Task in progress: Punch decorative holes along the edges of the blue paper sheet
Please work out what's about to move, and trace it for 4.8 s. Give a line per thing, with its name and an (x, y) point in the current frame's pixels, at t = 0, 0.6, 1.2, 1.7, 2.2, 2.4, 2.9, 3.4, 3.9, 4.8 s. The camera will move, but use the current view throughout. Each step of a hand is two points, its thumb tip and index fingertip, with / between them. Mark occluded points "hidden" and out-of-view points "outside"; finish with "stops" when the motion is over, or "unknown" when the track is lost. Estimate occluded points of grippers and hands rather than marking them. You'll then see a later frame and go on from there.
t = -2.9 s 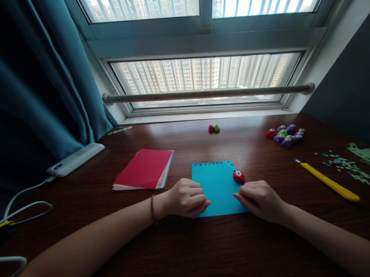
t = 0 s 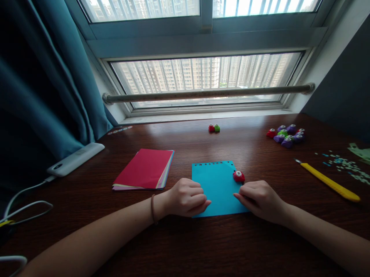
blue paper sheet: (219, 189) (219, 189) (219, 189) (219, 189) (219, 189) (219, 189) (219, 189) (219, 189) (219, 189) (211, 190)
red craft punch: (239, 177) (239, 177) (239, 177) (239, 177) (238, 176) (238, 176) (239, 176) (239, 176) (240, 176) (273, 146)
left hand: (208, 202)/(196, 207) (209, 202)/(196, 207) (209, 202)/(196, 207) (208, 201)/(196, 207) (214, 169)/(210, 171) (252, 146)/(246, 143) (266, 149)/(257, 150) (268, 150)/(259, 152) (241, 162)/(240, 157) (217, 192)/(214, 174)
right hand: (237, 197)/(248, 204) (237, 197)/(248, 204) (237, 197)/(248, 205) (242, 168)/(243, 160) (234, 168)/(236, 157) (233, 168)/(235, 158) (235, 170)/(231, 157) (238, 172)/(232, 162) (237, 169)/(236, 163) (266, 148)/(269, 144)

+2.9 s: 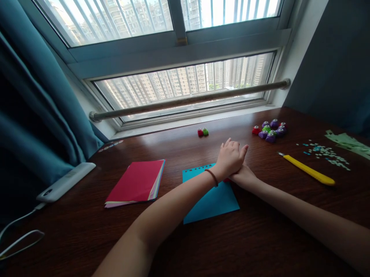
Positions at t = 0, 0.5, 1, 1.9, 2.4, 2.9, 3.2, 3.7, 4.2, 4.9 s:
blue paper sheet: (209, 195) (209, 195) (209, 195) (201, 194) (202, 194) (202, 194) (202, 194) (198, 195) (197, 198) (197, 198)
red craft punch: (226, 176) (226, 176) (226, 176) (256, 143) (256, 139) (257, 135) stops
left hand: (248, 147)/(242, 149) (249, 148)/(243, 151) (224, 164)/(224, 158) (207, 195)/(204, 178) unknown
right hand: (225, 171)/(219, 159) (226, 173)/(221, 163) (223, 170)/(224, 164) (251, 146)/(253, 141) (256, 143)/(256, 140) (227, 181)/(222, 182) (228, 181)/(222, 181) (229, 182)/(223, 182) (228, 177)/(225, 178) (224, 178)/(226, 178)

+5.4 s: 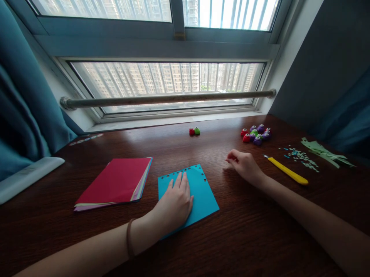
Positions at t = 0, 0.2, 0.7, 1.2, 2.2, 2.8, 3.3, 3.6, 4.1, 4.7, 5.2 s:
green craft punch: (197, 132) (197, 132) (197, 132) (197, 132) (216, 171) (216, 178) (216, 180) (216, 180) (214, 182) (213, 184) (211, 186)
left hand: (192, 196)/(189, 180) (191, 195)/(189, 180) (191, 195)/(190, 180) (192, 196)/(190, 180) (204, 205)/(195, 175) (203, 202)/(195, 176) (205, 202)/(195, 176) unknown
right hand: (227, 160)/(228, 161) (267, 139)/(265, 139) (302, 123)/(300, 122) (203, 139)/(200, 131) (219, 174)/(216, 165) (218, 183)/(216, 175) (218, 185)/(215, 177) (218, 185)/(216, 178) (216, 187)/(213, 180) (217, 190)/(213, 179) (217, 189)/(212, 177)

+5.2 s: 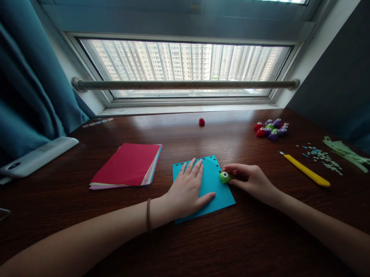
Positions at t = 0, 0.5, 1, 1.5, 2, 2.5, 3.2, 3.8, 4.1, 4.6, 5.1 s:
green craft punch: (225, 178) (224, 178) (226, 178) (228, 183) hidden hidden hidden (236, 168) (241, 158) (264, 143) (266, 135)
right hand: (229, 181)/(223, 169) (228, 182)/(223, 171) (228, 184)/(223, 170) (230, 189)/(223, 180) (227, 198)/(221, 173) (228, 198)/(221, 174) (227, 195)/(221, 177) (239, 172)/(233, 159) (244, 158)/(238, 153) (262, 146)/(263, 139) (261, 143)/(260, 138)

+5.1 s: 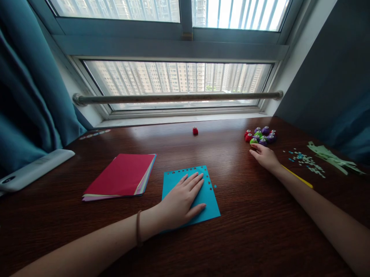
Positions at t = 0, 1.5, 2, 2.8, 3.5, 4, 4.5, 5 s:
red craft punch: (195, 132) (195, 132) (195, 132) (191, 133) (216, 179) (215, 183) (215, 186) (213, 189)
right hand: (250, 150)/(249, 145) (292, 146)/(289, 147) (278, 141)/(279, 139) (189, 133)/(190, 133) (218, 184)/(215, 174) (217, 190)/(213, 180) (216, 193)/(213, 183) (215, 197)/(214, 189)

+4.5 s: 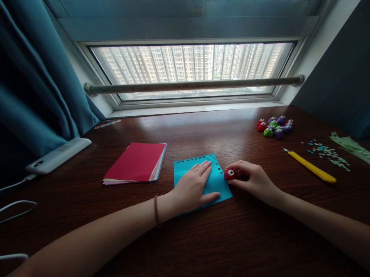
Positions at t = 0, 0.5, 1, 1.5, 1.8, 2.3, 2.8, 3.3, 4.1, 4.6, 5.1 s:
red craft punch: (230, 175) (227, 178) (225, 179) (225, 181) (225, 181) (225, 182) (228, 182) hidden hidden (227, 183) (209, 161)
right hand: (230, 181)/(227, 171) (229, 185)/(227, 178) (229, 185)/(225, 178) (229, 186)/(225, 179) (229, 187)/(224, 178) (227, 188)/(225, 177) (231, 198)/(225, 174) (237, 200)/(219, 185) (232, 207)/(220, 193) (237, 188)/(225, 177) (230, 177)/(227, 176)

